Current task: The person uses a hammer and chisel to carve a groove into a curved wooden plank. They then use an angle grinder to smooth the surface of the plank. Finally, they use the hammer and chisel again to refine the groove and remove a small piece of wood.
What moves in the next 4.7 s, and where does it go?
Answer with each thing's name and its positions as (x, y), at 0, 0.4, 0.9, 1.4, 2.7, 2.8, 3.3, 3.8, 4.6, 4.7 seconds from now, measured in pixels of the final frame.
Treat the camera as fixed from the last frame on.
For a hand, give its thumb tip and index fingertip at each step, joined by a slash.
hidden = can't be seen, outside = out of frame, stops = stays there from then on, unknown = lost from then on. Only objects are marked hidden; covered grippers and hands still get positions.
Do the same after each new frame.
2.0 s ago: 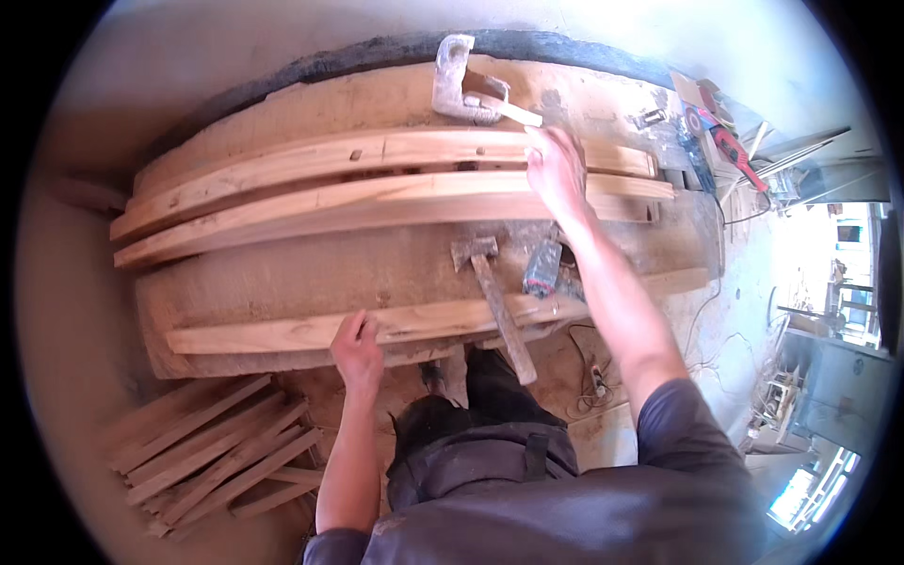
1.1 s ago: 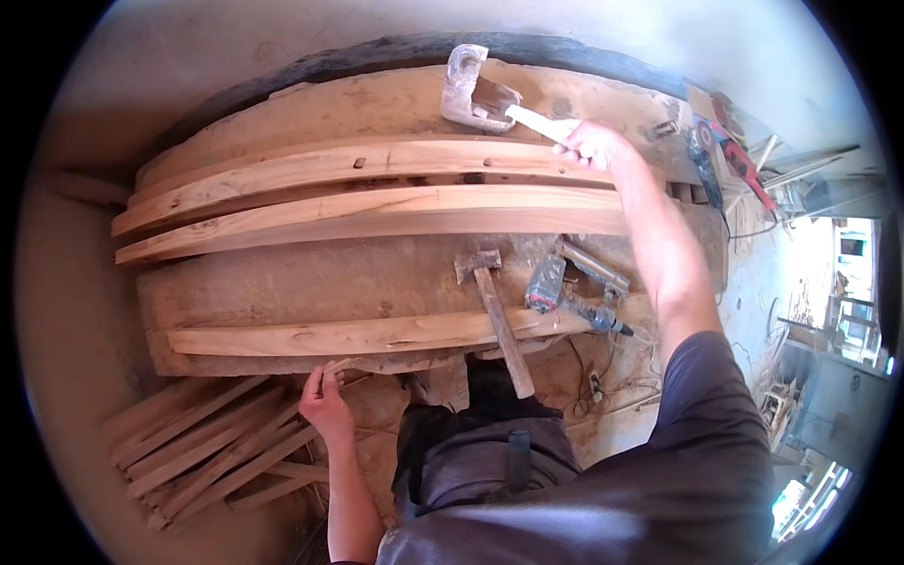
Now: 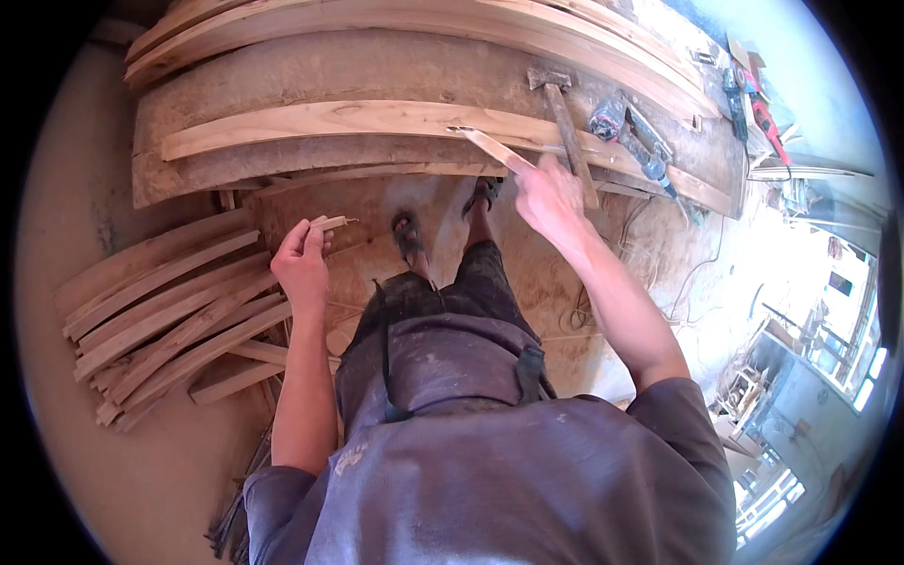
flat wooden glue stick: (500, 153) (467, 148) (544, 125) (502, 123) hidden hidden hidden hidden hidden hidden
small wood sliver: (331, 223) (343, 213) (340, 198) (366, 183) (475, 146) (478, 152) (473, 140) stops
wooden-handled hammer: (566, 130) (566, 130) (566, 130) (566, 130) (566, 130) (566, 130) (566, 130) (566, 130) (546, 206) (520, 212)
left hand: (314, 225)/(309, 215) (325, 218)/(319, 208) (326, 201)/(322, 192) (349, 186)/(343, 178) (485, 169)/(497, 136) (485, 183)/(495, 151) (439, 149)/(435, 123) (458, 140)/(447, 115) (462, 142)/(435, 100) (463, 141)/(434, 96)
right hand: (524, 178)/(510, 162) (488, 186)/(477, 160) (574, 153)/(548, 136) (552, 135)/(515, 121) (487, 160)/(478, 158) (491, 164)/(483, 159) (492, 141)/(490, 146) (486, 136)/(486, 133) (510, 228)/(512, 220) (483, 225)/(490, 222)

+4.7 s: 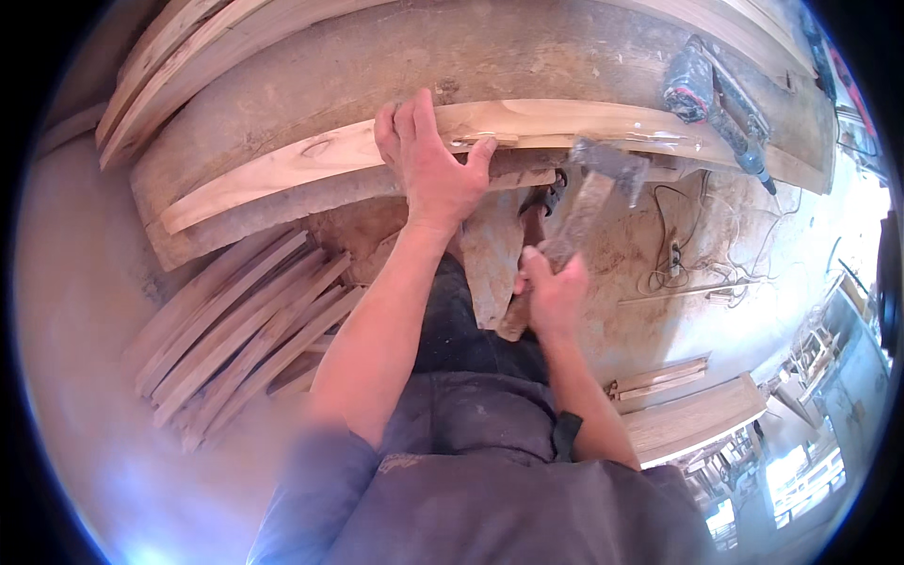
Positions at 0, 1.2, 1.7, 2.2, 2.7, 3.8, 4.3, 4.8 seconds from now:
small wood sliver: (492, 141) (492, 141) (469, 141) stops
wooden-handled hammer: (576, 223) (529, 214) (513, 175) (528, 160) (562, 256) (526, 75) stops
blue-grey nail gun: (710, 97) (710, 97) (710, 97) (710, 97) (710, 97) (718, 104) (607, 227) (649, 221)
left hand: (484, 144)/(426, 93) (467, 141)/(412, 87) (448, 142)/(405, 78) (449, 138)/(399, 75) (448, 140)/(404, 75) (364, 96)/(357, 92) (370, 99)/(364, 93) (386, 96)/(374, 91)
right hand: (527, 253)/(537, 243) (492, 250)/(505, 232) (525, 229)/(535, 210) (523, 210)/(535, 199) (521, 230)/(535, 212) (730, 134)/(742, 120) (577, 262)/(595, 247) (609, 257)/(625, 235)

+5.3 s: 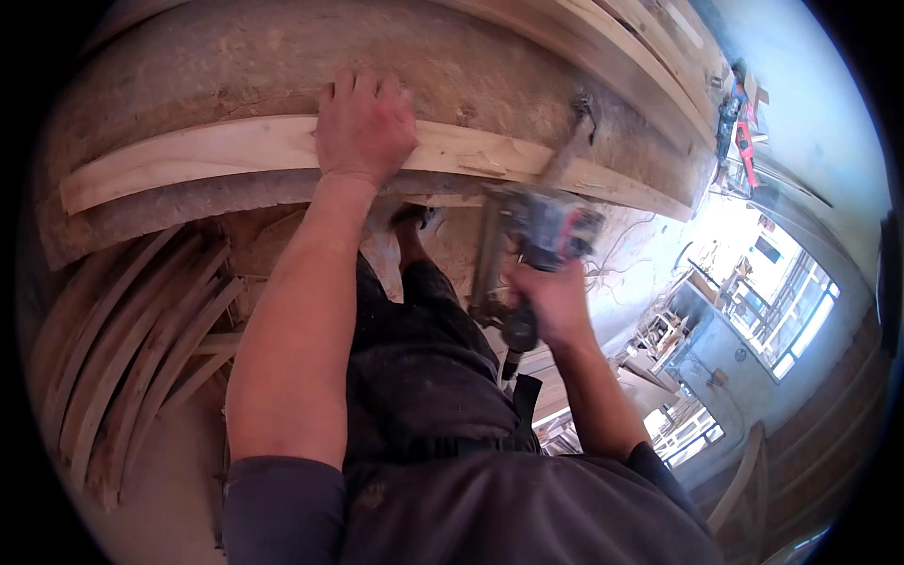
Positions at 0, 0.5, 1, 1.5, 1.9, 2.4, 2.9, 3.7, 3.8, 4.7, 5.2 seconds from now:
wooden-handled hammer: (568, 150) (568, 150) (568, 150) (568, 150) (568, 150) (568, 150) (581, 170) (515, 240) (479, 177) (485, 141) (485, 141)
blue-grey nail gun: (534, 247) (545, 222) (555, 192) (559, 187) (612, 204) (626, 161) stops
left hand: (405, 95)/(391, 87) (404, 95)/(394, 87) (404, 96)/(392, 92) (402, 97)/(393, 85) (397, 97)/(384, 89) (376, 92)/(367, 79) (360, 90)/(354, 79) (374, 93)/(355, 86) (378, 91)/(356, 87) (332, 89)/(326, 74) (323, 87)/(316, 69)
right hand: (509, 265)/(516, 257) (521, 247)/(531, 246) (544, 229)/(548, 218) (554, 227)/(557, 217) (603, 237)/(606, 205) (620, 179)/(641, 156) (532, 217)/(526, 211) (469, 234)/(476, 220) (459, 226)/(467, 209) (539, 195)/(553, 167) (614, 202)/(625, 172)

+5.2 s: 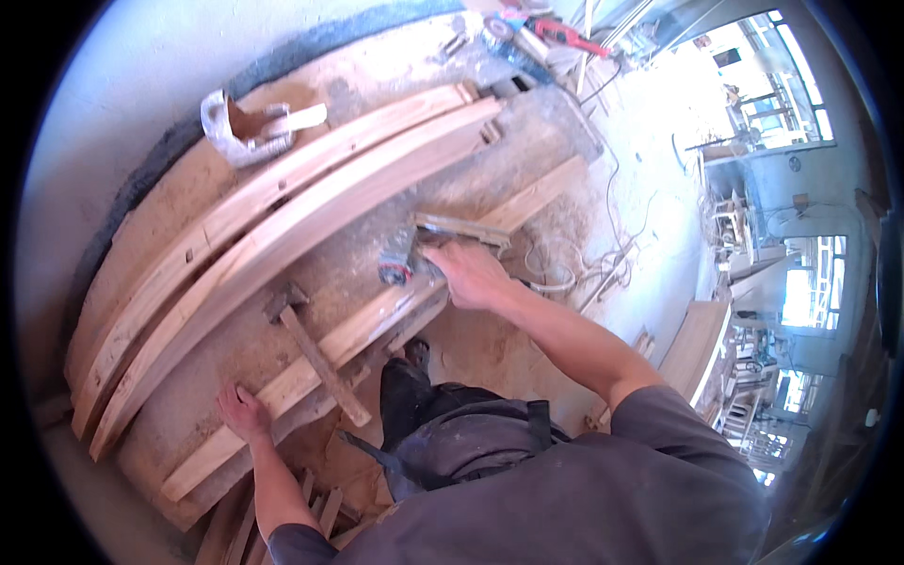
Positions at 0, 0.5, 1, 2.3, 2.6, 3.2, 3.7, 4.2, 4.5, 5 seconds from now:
wooden-handled hammer: (315, 353) (294, 315) (376, 229) stops
blue-grey nail gun: (421, 250) (558, 160) (563, 122) stops
angle grinder with orange disc: (517, 54) (517, 54) (517, 54) (650, 325) (511, 380) (383, 426) (343, 421) stops
left hand: (238, 388)/(230, 379) (280, 315)/(265, 312) (369, 258)/(351, 270) (561, 366)/(546, 342) (533, 389)/(521, 369) (360, 425)/(394, 406) (374, 427)/(373, 420) stops
right hand: (454, 278)/(432, 251) (577, 183)/(557, 162) (551, 96)/(544, 77) (645, 372)/(631, 354) (538, 418)/(516, 399) (413, 464)/(401, 434) (378, 455)/(374, 417) stops

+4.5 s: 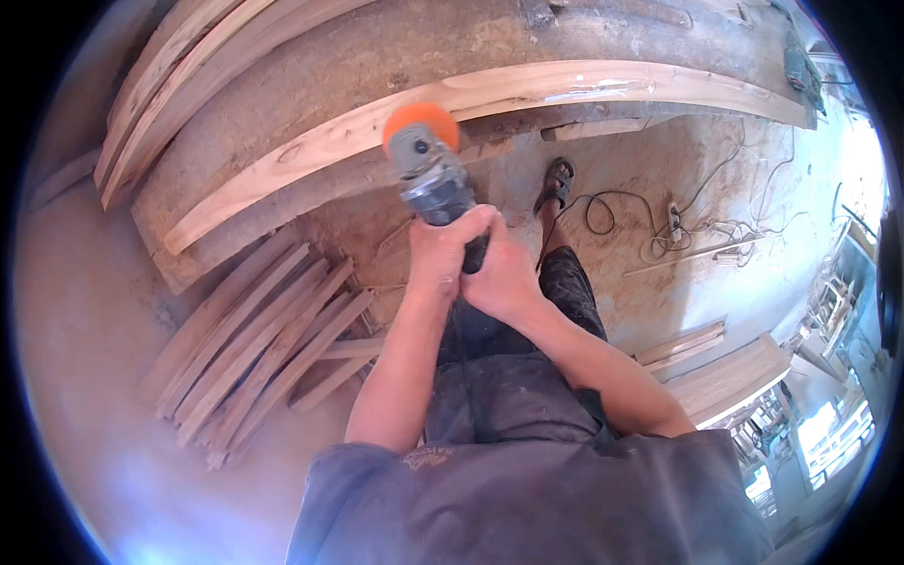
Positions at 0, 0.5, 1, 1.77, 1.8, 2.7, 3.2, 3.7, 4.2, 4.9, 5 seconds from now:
angle grinder with orange disc: (439, 188) (443, 192) (425, 188) (462, 180) (469, 180) (469, 186) (447, 187) (461, 184) (454, 187) (458, 188) (434, 193)
left hand: (481, 214)/(475, 206) (485, 216)/(481, 208) (479, 209)/(473, 202) (504, 210)/(496, 207) (512, 212)/(504, 208) (499, 215)/(490, 206) (497, 212)/(489, 209) (498, 210)/(491, 208) (490, 213)/(484, 207) (496, 211)/(488, 212) (487, 212)/(481, 214)
right hand: (453, 267)/(481, 216) (457, 271)/(487, 220) (453, 264)/(482, 214) (464, 261)/(499, 214) (468, 263)/(504, 217) (458, 277)/(485, 220) (460, 276)/(483, 220) (458, 277)/(485, 216) (455, 278)/(483, 222) (456, 275)/(483, 218) (450, 277)/(475, 220)

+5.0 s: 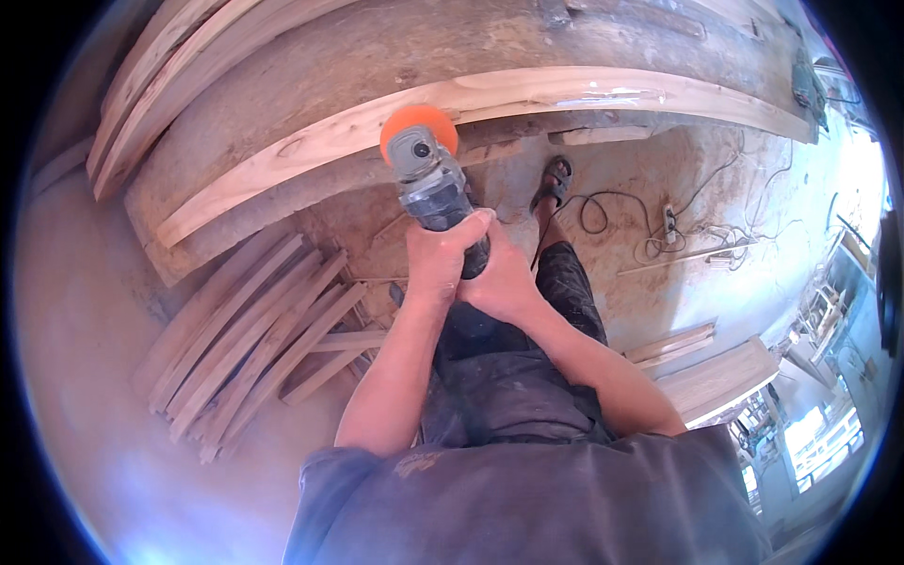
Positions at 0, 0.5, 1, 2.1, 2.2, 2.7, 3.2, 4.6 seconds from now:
angle grinder with orange disc: (436, 192) (481, 182) (465, 178) (455, 186) (434, 194) (444, 190) (453, 183) (582, 151)
left hand: (492, 214)/(485, 216) (518, 213)/(507, 209) (501, 209)/(493, 209) (496, 217)/(488, 217) (484, 219)/(477, 217) (495, 216)/(486, 213) (500, 209)/(494, 207) (619, 190)/(605, 195)
right hand: (451, 278)/(477, 221) (471, 277)/(494, 226) (462, 273)/(485, 218) (459, 281)/(483, 229) (449, 282)/(476, 229) (454, 281)/(481, 227) (460, 273)/(489, 214) (571, 249)/(584, 203)

